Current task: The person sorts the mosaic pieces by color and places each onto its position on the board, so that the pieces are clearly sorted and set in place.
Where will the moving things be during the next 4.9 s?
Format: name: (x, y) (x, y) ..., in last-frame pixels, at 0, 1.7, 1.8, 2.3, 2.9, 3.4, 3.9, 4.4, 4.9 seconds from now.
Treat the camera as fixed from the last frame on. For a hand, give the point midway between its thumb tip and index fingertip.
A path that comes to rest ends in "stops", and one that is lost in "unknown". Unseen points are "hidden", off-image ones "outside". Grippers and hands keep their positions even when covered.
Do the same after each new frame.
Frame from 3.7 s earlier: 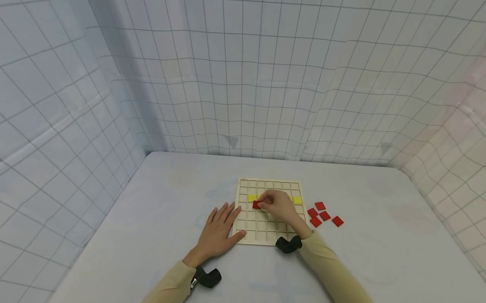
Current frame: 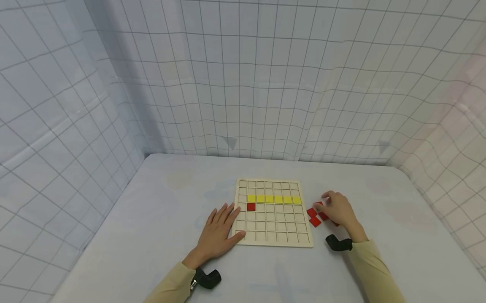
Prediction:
red square mosaic tile: (319, 205) (319, 202) (319, 202) (310, 199) (282, 201) (267, 206) (262, 207) stops
right hand: (311, 202) (312, 203) (312, 202) (304, 200) (277, 202) (262, 205) (256, 206) stops

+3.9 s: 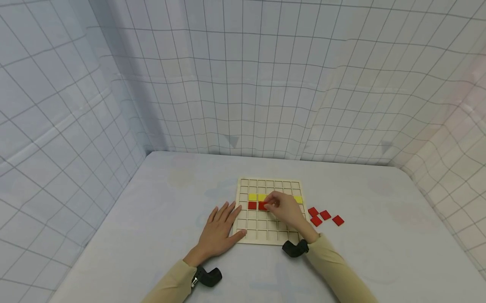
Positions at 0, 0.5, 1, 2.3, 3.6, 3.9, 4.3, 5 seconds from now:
right hand: (257, 205) (256, 205) (256, 205) (261, 210) (319, 213) (323, 217) (325, 220) (331, 223)

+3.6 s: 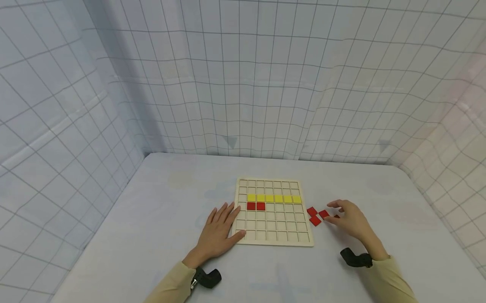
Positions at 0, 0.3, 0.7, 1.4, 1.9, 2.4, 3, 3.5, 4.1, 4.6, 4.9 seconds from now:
red square mosaic tile: (336, 218) (336, 218) (337, 219) (338, 220) (339, 219) (340, 219) (340, 212) (322, 208) (295, 203) (277, 205) (272, 206)
right hand: (318, 213) (322, 217) (324, 220) (330, 222) (329, 222) (330, 220) (330, 214) (315, 208) (289, 204) (272, 205) (267, 205)

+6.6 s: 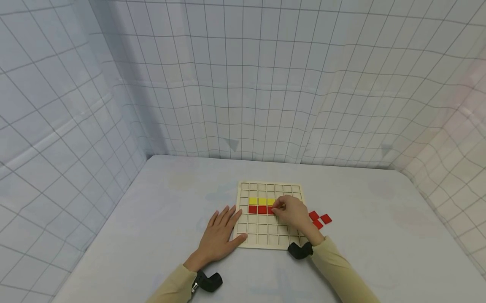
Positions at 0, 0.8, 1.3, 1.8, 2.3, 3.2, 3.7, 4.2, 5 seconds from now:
red square mosaic tile: (314, 215) (314, 215) (314, 215) (313, 214) (314, 212) (317, 209) (317, 208) (305, 206) (284, 210)
right hand: (265, 210) (281, 209) (301, 207) (305, 213) (306, 214) (310, 211) (310, 208) (298, 206) (278, 209)

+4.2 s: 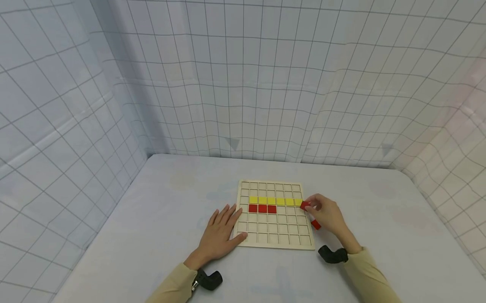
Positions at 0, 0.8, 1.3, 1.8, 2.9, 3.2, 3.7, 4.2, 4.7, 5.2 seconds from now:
red square mosaic tile: (305, 205) (284, 209) stops
red square mosaic tile: (316, 224) (316, 224) (316, 224) (316, 224) (316, 224) (316, 224) (317, 218) (318, 216) (316, 212) (302, 209)
right hand: (298, 206) (278, 208) (276, 208) (275, 208) (301, 213) (305, 221) (308, 219) (311, 217) (309, 211) (296, 208)

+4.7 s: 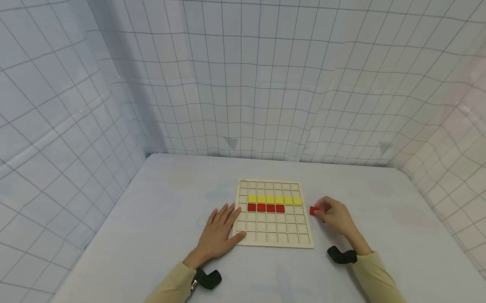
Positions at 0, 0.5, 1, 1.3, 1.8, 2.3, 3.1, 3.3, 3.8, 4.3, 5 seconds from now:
red square mosaic tile: (314, 210) (301, 208) (291, 208) stops
red square mosaic tile: (326, 217) (326, 217) (326, 217) (326, 217) (326, 217) (326, 217) (326, 217) (326, 217) (325, 216) (320, 214) (311, 206)
right hand: (308, 210) (295, 207) (284, 208) (283, 207) (283, 208) (286, 210) (314, 209) (316, 213) (318, 219) (313, 217) (305, 206)

